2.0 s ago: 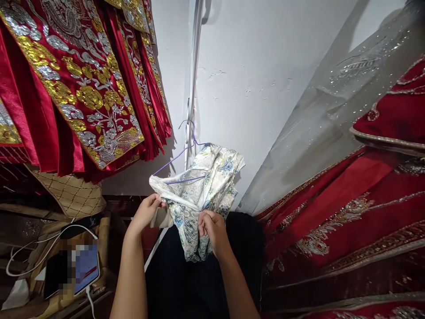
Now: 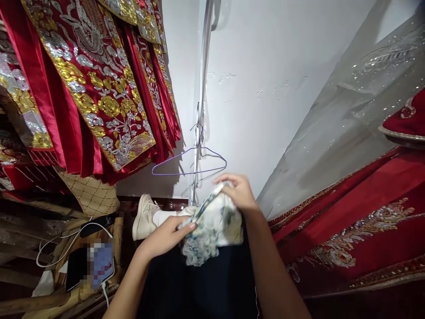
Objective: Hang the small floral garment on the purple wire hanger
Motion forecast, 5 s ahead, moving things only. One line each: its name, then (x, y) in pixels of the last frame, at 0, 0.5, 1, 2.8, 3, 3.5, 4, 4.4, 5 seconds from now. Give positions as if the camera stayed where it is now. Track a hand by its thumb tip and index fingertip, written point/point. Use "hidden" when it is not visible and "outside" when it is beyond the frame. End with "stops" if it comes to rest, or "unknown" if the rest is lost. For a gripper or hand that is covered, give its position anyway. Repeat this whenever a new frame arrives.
small white floral garment: (212, 226) (188, 221) (199, 217) (217, 187) (183, 224) (178, 231) (196, 194) (199, 199) (199, 196)
purple wire hanger: (191, 161) (191, 161) (191, 161) (208, 143) (169, 168) (163, 205) (188, 150) (196, 159) (202, 150)
left hand: (193, 224)/(191, 235) (154, 209)/(150, 215) (174, 163)/(181, 159) (175, 160)/(164, 150) (209, 182)/(202, 163) (152, 214)/(164, 223) (174, 180)/(177, 173) (201, 203)/(202, 204) (209, 225)/(208, 218)
right hand: (219, 187)/(215, 186) (216, 186)/(211, 186) (226, 193)/(217, 188) unknown

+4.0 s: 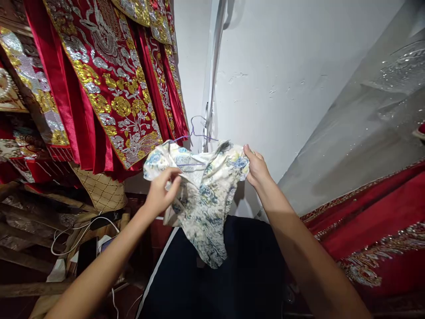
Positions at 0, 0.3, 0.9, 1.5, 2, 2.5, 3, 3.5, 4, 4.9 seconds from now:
small white floral garment: (203, 195) (205, 200) (205, 198) (209, 197) (211, 198) (220, 199) (218, 203) (208, 202) (216, 204) (212, 203)
purple wire hanger: (196, 151) (204, 160) (210, 152) stops
left hand: (181, 180)/(184, 173) (207, 205)/(207, 205) (214, 227)/(214, 219) (228, 188)/(215, 179) (206, 165)/(195, 162) (210, 162)/(200, 159) (216, 174)/(205, 168) (212, 173)/(201, 166) (213, 180)/(202, 172) (208, 184)/(199, 178)
right hand: (245, 145)/(241, 152) (259, 166)/(251, 169) (213, 227)/(214, 224) (213, 210)/(215, 208) (204, 224)/(212, 234) (214, 234)/(222, 245) (212, 186)/(211, 189) (207, 185)/(206, 188) (211, 190)/(214, 198) (220, 191)/(227, 184)

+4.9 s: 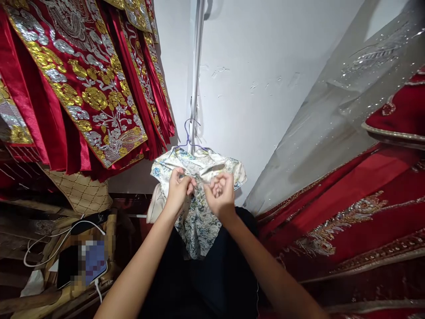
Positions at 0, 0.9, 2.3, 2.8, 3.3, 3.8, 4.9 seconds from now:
small white floral garment: (198, 197) (201, 197) (187, 211) (186, 220) (201, 263) (204, 222) (201, 204)
left hand: (193, 178)/(184, 173) (196, 163)/(186, 157) (172, 156)/(170, 158) (162, 191)/(164, 191) (202, 247)/(211, 234) (172, 234)/(162, 235) (168, 166)/(176, 160)
right hand: (205, 185)/(212, 177) (201, 164)/(198, 161) (214, 212)/(212, 218) (201, 206)/(194, 209) (186, 228)/(184, 231) (220, 193)/(210, 192) (232, 171)/(236, 150)

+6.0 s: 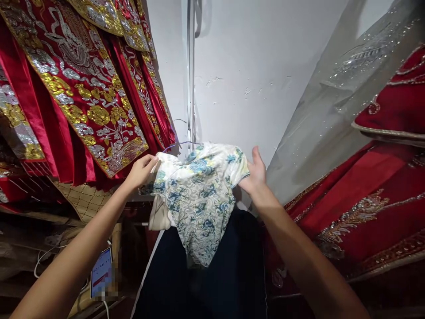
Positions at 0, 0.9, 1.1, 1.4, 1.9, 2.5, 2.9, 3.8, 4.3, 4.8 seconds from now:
small white floral garment: (199, 197) (187, 210) (192, 195) (184, 203) (183, 200) (176, 203) (186, 197) (186, 199) (191, 204) (189, 202)
purple wire hanger: (186, 146) (202, 174) (202, 153) (187, 162) stops
right hand: (255, 149)/(224, 156) (222, 199)/(228, 174) (220, 179)/(229, 155) (211, 188)/(217, 165) (192, 205)/(194, 219) (193, 220)/(194, 231) (191, 219)/(194, 231) (197, 169)/(196, 175) (189, 168)/(186, 179) (191, 201)/(190, 211)

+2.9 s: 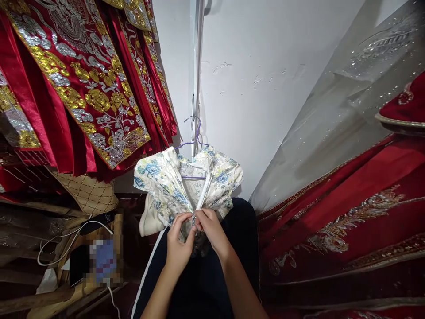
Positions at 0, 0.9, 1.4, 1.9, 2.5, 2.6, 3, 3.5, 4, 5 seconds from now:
small white floral garment: (189, 191) (190, 193) (197, 198) (193, 196) (205, 218) (218, 226) (209, 245) (183, 216) (191, 211) (211, 193)
left hand: (192, 227)/(189, 217) (195, 217)/(195, 218) (188, 167)/(192, 161) (135, 166)/(138, 170) (196, 203)/(199, 212) (220, 220)/(223, 228) (195, 219)/(197, 226) (154, 212)/(147, 219) (160, 185)/(154, 188) (165, 153)/(164, 156)
right hand: (195, 212)/(198, 224) (202, 162)/(201, 168) (195, 161)/(191, 172) (196, 194)/(195, 205) (219, 208)/(214, 222) (219, 200)/(206, 214) (208, 228)/(197, 220) (203, 173)/(200, 173) (224, 184)/(221, 184) (244, 156)/(241, 164)

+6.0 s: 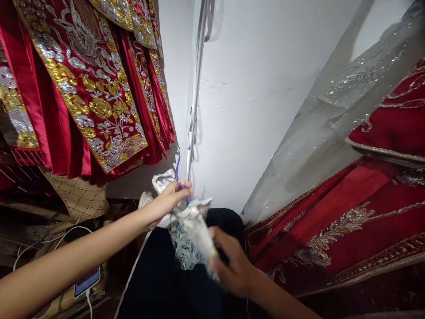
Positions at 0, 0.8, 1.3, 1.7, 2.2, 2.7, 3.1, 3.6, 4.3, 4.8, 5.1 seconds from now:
small white floral garment: (189, 226) (192, 192) (192, 201) (187, 199) (193, 201) (187, 204) (197, 206) (195, 213) (189, 231) (190, 251) (189, 209)
purple wire hanger: (179, 177) (188, 148) (187, 163) (187, 163) (187, 163) (187, 163) (187, 163) (203, 165) (180, 168) stops
left hand: (191, 189)/(192, 188) (174, 176)/(176, 170) (188, 218)/(193, 221) (191, 214)/(188, 196) (188, 161)/(183, 139) (186, 178)/(179, 153) (188, 194)/(189, 190) (163, 172)/(156, 177) (207, 243)/(200, 218) (184, 214)/(190, 220) (165, 213)/(163, 218)
right hand: (209, 263)/(200, 250) (233, 147)/(230, 157) (240, 197)/(244, 197) (184, 225)/(182, 230) (188, 223)/(191, 235) (185, 164)/(188, 170) (245, 162)/(244, 170) (235, 207)/(237, 213) (201, 206)/(190, 220) (187, 237)/(188, 237) (206, 173)/(202, 162)

